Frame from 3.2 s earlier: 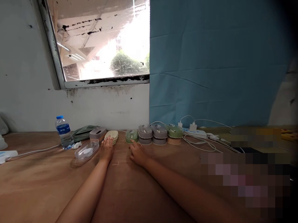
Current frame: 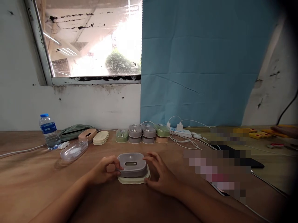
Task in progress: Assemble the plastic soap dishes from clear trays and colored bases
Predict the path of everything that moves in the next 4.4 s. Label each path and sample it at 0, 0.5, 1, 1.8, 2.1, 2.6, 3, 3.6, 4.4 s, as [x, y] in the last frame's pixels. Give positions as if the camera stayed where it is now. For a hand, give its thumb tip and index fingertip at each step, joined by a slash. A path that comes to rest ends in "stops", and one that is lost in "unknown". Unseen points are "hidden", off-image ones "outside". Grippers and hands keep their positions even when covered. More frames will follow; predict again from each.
clear soap dish cover with sticker: [74, 151] [74, 151] [76, 148] [120, 147] [124, 153] [129, 166] [126, 169] [136, 171] [133, 165]
left hand: [120, 173]/[117, 170] [112, 161]/[114, 154] [79, 145]/[77, 142] [105, 155]/[102, 151] [112, 165]/[108, 163] [115, 163]/[112, 158] [115, 158]/[112, 156] [130, 192]/[121, 180] [124, 171]/[121, 149]
right hand: [148, 180]/[143, 161] [147, 185]/[142, 163] [148, 185]/[142, 163] [147, 183]/[143, 158] [149, 182]/[143, 156] [151, 187]/[143, 164] [151, 188]/[141, 177] [141, 204]/[147, 153] [146, 184]/[145, 155]

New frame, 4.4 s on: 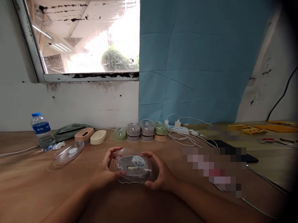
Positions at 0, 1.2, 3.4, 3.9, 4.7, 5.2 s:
gray slotted soap dish insert: [133, 168] [131, 172] hidden [122, 129] stops
clear soap dish cover with sticker: [134, 165] [130, 169] hidden [122, 127] stops
left hand: [124, 171]/[120, 148] [118, 186]/[123, 161] unknown
right hand: [146, 184]/[145, 154] [145, 187]/[139, 164] [149, 187]/[144, 180] [150, 182]/[146, 177] [150, 180]/[146, 177] [150, 178]/[146, 176]

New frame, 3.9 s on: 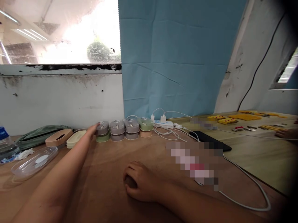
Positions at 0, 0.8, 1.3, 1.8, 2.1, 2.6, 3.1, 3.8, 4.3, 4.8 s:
cream soap dish base: [76, 138] [78, 136] [72, 132] [108, 174] [111, 182] [112, 181] [111, 180] [113, 190] [109, 191] [109, 192]
peach slotted soap dish insert: [59, 138] [59, 138] [59, 138] [59, 138] [59, 138] [62, 137] [78, 124] [114, 176] [111, 176] [111, 176]
left hand: [101, 123]/[99, 126] [80, 142]/[79, 134] [77, 139]/[74, 132] [90, 191]/[93, 181] [86, 166]/[91, 159] [61, 142]/[59, 135] [70, 143]/[61, 132] [91, 190]/[100, 180] [66, 161]/[69, 153] [36, 161]/[39, 156]
right hand: [128, 187]/[124, 181] [129, 184]/[125, 181] [129, 182]/[124, 181] [131, 184]/[120, 171] [129, 196]/[119, 180] [128, 195]/[120, 180] [128, 191]/[121, 161] [128, 191]/[123, 162] [126, 200]/[122, 161] [127, 197]/[121, 162]

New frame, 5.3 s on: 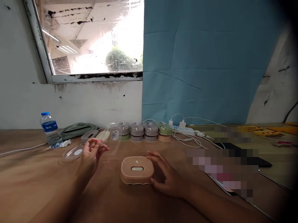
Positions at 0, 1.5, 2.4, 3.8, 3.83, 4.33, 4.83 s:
peach slotted soap dish insert: [137, 170] [137, 170] [137, 171] [136, 170] [137, 168] [115, 153] [106, 138]
clear soap dish cover with sticker: [110, 139] [142, 160] [138, 167] [137, 167] [137, 165] [116, 150] [106, 135]
cream soap dish base: [103, 136] [103, 137] [103, 159] [90, 163] [90, 163] [89, 163] [84, 166]
left hand: [100, 142]/[96, 140] [105, 147]/[105, 139] [100, 154]/[97, 158] [105, 160]/[107, 151] [105, 160]/[107, 151] [96, 159]/[89, 154] [93, 160]/[85, 155]
right hand: [155, 180]/[146, 159] [148, 180]/[150, 154] [149, 180]/[143, 157] [148, 184]/[142, 158] [147, 182]/[142, 157] [123, 164]/[118, 149] [103, 148]/[104, 138]

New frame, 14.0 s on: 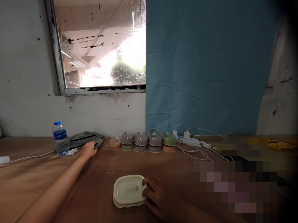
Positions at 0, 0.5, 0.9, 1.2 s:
cream soap dish base: [130, 190] [130, 190] [132, 183] [137, 192]
gray slotted soap dish insert: [96, 144] [96, 143] [128, 153] [136, 173]
left hand: [96, 148]/[96, 143] [98, 147]/[97, 145] [121, 166]/[122, 158] [128, 188]/[135, 178]
right hand: [148, 201]/[145, 197] [148, 201]/[145, 198] [148, 195]/[145, 192] [150, 198]/[143, 188]

